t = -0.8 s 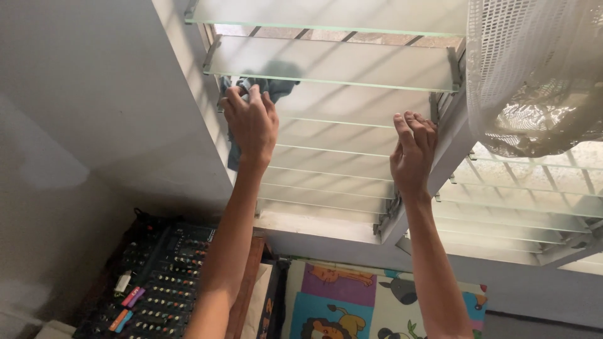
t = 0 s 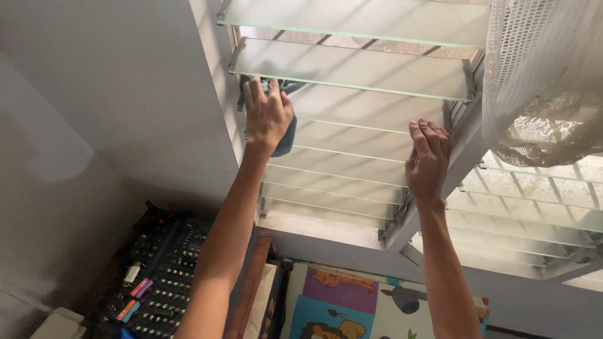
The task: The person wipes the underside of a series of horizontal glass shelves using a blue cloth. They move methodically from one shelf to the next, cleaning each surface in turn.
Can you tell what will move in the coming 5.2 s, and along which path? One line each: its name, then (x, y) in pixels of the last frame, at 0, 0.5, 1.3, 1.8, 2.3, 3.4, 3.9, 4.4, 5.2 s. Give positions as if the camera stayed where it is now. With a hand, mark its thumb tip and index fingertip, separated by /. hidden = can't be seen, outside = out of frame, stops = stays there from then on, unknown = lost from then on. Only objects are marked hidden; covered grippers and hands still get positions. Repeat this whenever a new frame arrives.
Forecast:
blue cloth: (275, 105) (303, 98) (383, 117) (301, 117) (332, 109) (352, 113) (293, 112) (364, 129) (352, 129)
left hand: (283, 95)/(273, 80) (315, 113)/(309, 100) (392, 119)/(389, 104) (309, 95)/(301, 84) (335, 129)/(331, 114) (368, 119)/(355, 103) (294, 103)/(277, 87) (369, 122)/(364, 99) (355, 121)/(350, 99)

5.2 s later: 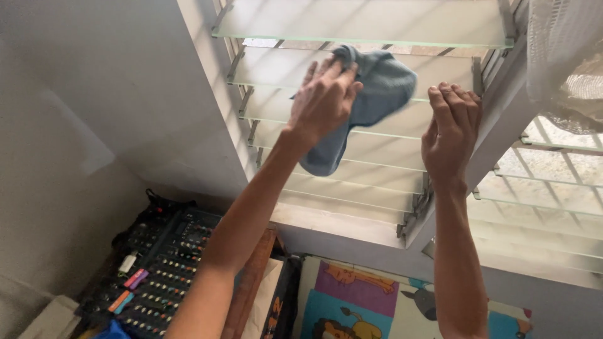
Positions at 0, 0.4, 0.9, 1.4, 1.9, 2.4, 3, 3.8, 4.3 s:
blue cloth: (358, 99) (301, 96) (349, 104) (292, 94) (333, 98) (386, 107) (307, 90) (404, 105) (367, 92)
left hand: (362, 88)/(356, 62) (307, 58)/(281, 42) (349, 92)/(344, 65) (301, 54)/(282, 39) (332, 90)/(322, 67) (423, 68)/(389, 40) (303, 38)/(297, 56) (432, 66)/(432, 82) (355, 86)/(366, 70)

